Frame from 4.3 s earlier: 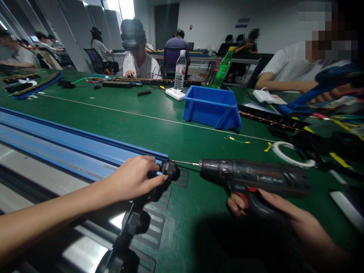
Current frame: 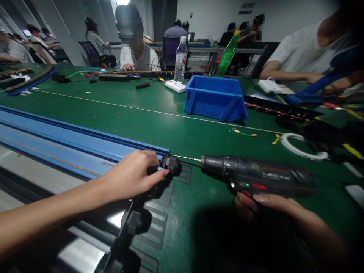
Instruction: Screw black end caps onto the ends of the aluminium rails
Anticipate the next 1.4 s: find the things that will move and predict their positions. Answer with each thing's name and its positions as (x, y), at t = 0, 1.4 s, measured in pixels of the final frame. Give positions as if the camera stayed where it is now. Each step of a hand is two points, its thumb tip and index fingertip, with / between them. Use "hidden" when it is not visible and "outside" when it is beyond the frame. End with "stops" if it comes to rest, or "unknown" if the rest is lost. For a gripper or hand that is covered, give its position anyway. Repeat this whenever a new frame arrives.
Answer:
left hand: (167, 171)/(158, 177) (168, 174)/(165, 169)
right hand: (253, 192)/(253, 208) (260, 196)/(234, 179)

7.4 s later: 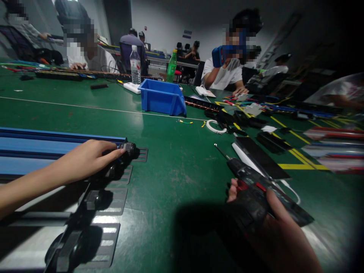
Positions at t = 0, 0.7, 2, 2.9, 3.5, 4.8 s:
black and red cordless drill: (256, 186) (254, 187) (192, 159) (192, 158) (191, 159) (193, 156)
left hand: (126, 151)/(120, 157) (125, 151)/(120, 157) (123, 151)/(125, 138) (118, 142)/(124, 144) (119, 145)/(125, 143) (118, 145)/(120, 125)
right hand: (261, 193)/(238, 184) (258, 198)/(235, 187) (197, 158)/(184, 187) (196, 161)/(185, 182) (196, 160)/(184, 178) (198, 160)/(188, 174)

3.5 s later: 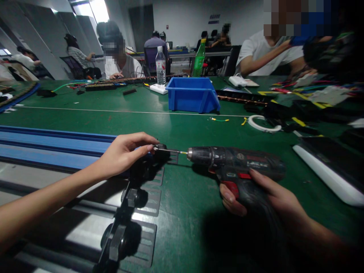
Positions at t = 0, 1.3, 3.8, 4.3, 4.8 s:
left hand: (154, 148)/(158, 145) (152, 147)/(153, 127) (156, 154)/(150, 157) stops
right hand: (245, 168)/(229, 190) (247, 168)/(233, 184) (233, 183)/(229, 195) (234, 185)/(223, 195) unknown

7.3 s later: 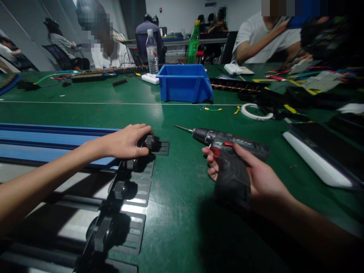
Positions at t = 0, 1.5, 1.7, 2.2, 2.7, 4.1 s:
black and red cordless drill: (229, 147) (219, 140) stops
left hand: (148, 149)/(151, 140) (110, 131)/(108, 133) (109, 138)/(106, 146) (114, 140)/(107, 149) stops
right hand: (229, 150)/(209, 147) (162, 149)/(161, 133) (151, 151)/(148, 137) (148, 151)/(148, 141) (147, 149)/(149, 144) (150, 146)/(152, 139)

